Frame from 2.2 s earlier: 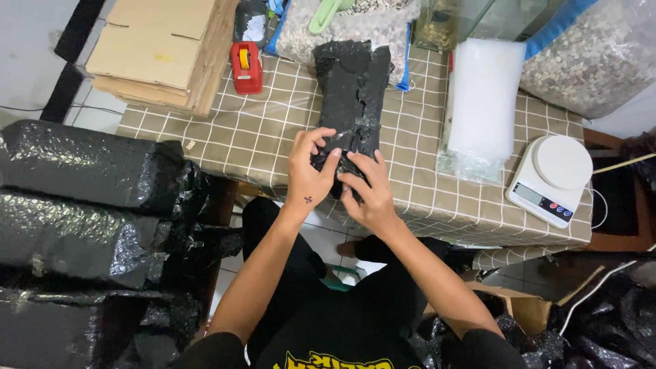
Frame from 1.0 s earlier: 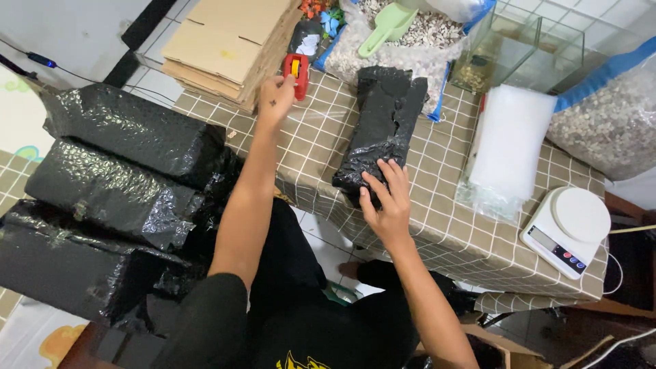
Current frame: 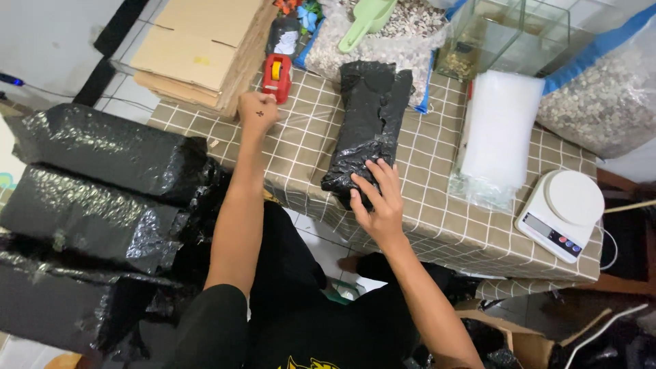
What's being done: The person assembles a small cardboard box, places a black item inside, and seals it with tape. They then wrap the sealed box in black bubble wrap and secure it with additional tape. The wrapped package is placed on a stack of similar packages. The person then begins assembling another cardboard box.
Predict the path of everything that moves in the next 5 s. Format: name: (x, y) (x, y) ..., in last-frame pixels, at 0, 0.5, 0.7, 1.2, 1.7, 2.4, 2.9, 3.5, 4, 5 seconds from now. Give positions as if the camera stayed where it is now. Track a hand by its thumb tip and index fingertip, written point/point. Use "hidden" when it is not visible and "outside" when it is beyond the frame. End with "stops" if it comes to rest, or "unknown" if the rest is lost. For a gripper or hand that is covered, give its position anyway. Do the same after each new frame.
black bubble-wrapped package: (367, 128) (370, 129) (372, 127) (378, 127) (378, 132) (370, 136) (386, 145) (405, 149) (400, 137) (384, 133)
left hand: (270, 98)/(273, 101) (312, 140)/(319, 141) (343, 175)/(351, 171) (357, 177)/(361, 173) (364, 167)/(337, 134) (357, 146)/(341, 141) (364, 179)/(353, 112) (387, 165)/(387, 84) (385, 100)/(388, 106) (367, 128)/(351, 101)
right hand: (352, 187)/(352, 174) (359, 182)/(353, 173) (357, 182)/(357, 169) (364, 184)/(380, 164) (363, 185)/(377, 165) (398, 162)/(393, 147) (422, 169)/(451, 125) (425, 209)/(472, 96) (421, 131)/(442, 106) (437, 154)/(491, 109)

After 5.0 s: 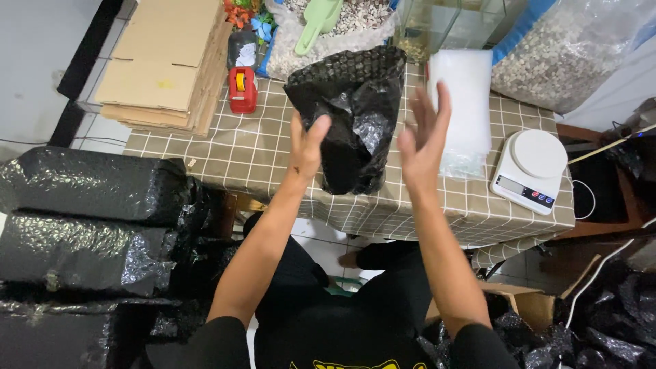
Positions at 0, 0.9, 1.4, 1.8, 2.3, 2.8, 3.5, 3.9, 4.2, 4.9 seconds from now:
black bubble-wrapped package: (351, 121) (335, 149) (340, 143) (338, 140) (342, 138) (339, 129) (335, 130) (338, 132) (338, 130) (341, 127)
left hand: (333, 119)/(315, 96) (346, 228)/(343, 188) (331, 256)/(339, 256) (346, 182)/(315, 154) (336, 174)/(298, 135) (351, 175)/(308, 130) (336, 180)/(306, 134) (335, 209)/(299, 178) (321, 202)/(310, 200) (332, 197)/(340, 183)
right hand: (397, 130)/(443, 81) (375, 164)/(329, 103) (401, 159)/(364, 125) (373, 186)/(382, 181) (369, 184)/(390, 168) (362, 183)/(354, 177) (338, 173)/(346, 171) (333, 172)/(348, 169) (328, 170)/(324, 158) (327, 167)/(324, 156)

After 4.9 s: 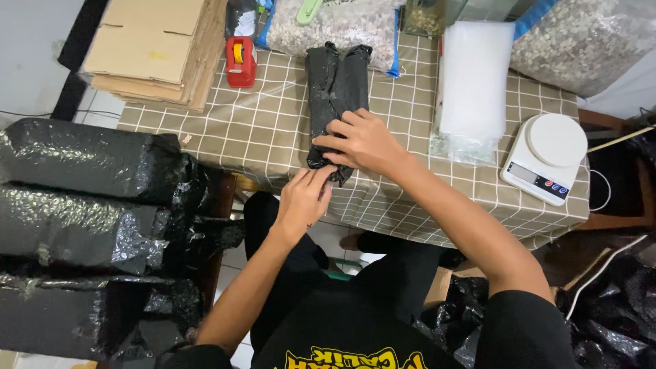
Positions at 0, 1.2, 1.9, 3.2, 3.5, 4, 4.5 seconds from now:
left hand: (328, 182)/(336, 169) (338, 166)/(343, 170) (339, 156)/(342, 158) (327, 155)/(338, 149) (336, 155)/(337, 151) (335, 146)/(327, 134) (334, 134)/(328, 112)
right hand: (322, 151)/(319, 140) (324, 156)/(318, 143) (351, 150)/(351, 143) (345, 152)/(349, 152) (345, 153)/(348, 152) (347, 147)/(346, 149) (347, 149)/(349, 147)

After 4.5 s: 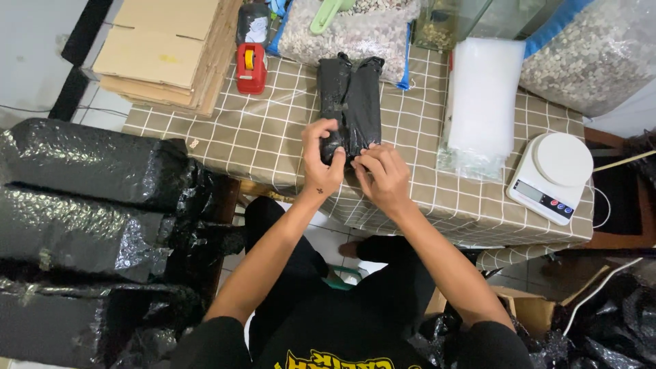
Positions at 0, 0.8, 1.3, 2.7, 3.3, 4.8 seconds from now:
left hand: (343, 144)/(338, 121) (336, 145)/(308, 101) (316, 128)/(296, 99) (240, 69)/(244, 76) (249, 89)/(251, 88) (350, 157)/(344, 143)
right hand: (355, 159)/(357, 158) (344, 164)/(347, 148) (346, 165)/(346, 152) (347, 160)/(345, 151) (349, 163)/(347, 151) (371, 151)/(357, 126)

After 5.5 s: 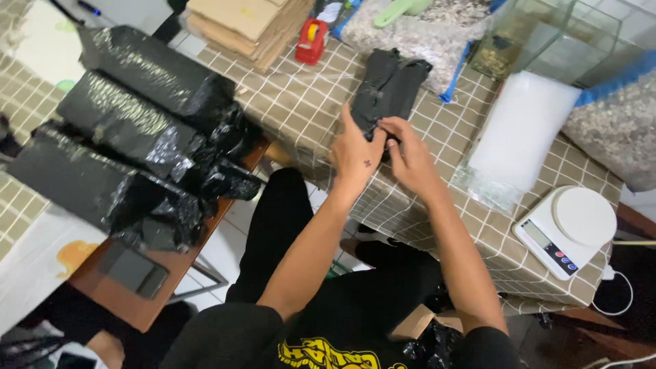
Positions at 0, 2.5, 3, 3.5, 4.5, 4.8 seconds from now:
black bubble-wrapped package: (385, 100) hidden hidden (395, 92) (9, 116) (64, 101)
left hand: (380, 130)/(349, 108) (135, 299)/(139, 286) (117, 318)/(121, 306) (175, 296)/(174, 235) (51, 128)/outside (77, 110)/(23, 80)

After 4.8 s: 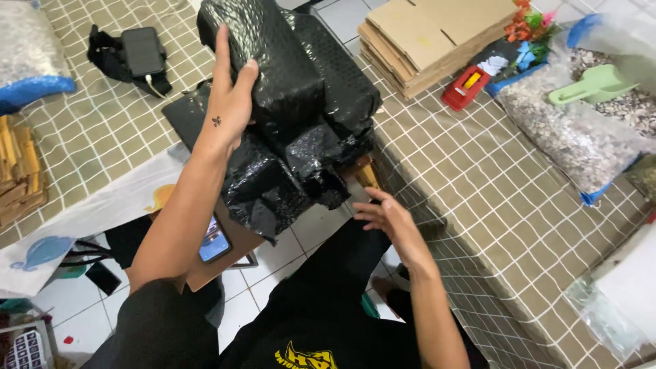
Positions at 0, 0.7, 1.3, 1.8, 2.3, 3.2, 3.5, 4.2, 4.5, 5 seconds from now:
black bubble-wrapped package: (262, 62) (266, 82) (257, 83) (256, 82) (267, 81) (299, 106) (299, 106) hidden hidden hidden
left hand: (252, 67)/(227, 27) (238, 89)/(202, 48) (270, 183)/(229, 155) (253, 173)/(233, 150) (231, 172)/(189, 140) (278, 242)/(250, 212) (402, 228)/(392, 199) outside/(654, 223) outside outside
right hand: (387, 200)/(366, 189) (341, 193)/(362, 151) (276, 148)/(310, 92) (272, 149)/(306, 94) (275, 147)/(312, 93) (467, 233)/(493, 217) (534, 298)/(542, 294) outside outside outside

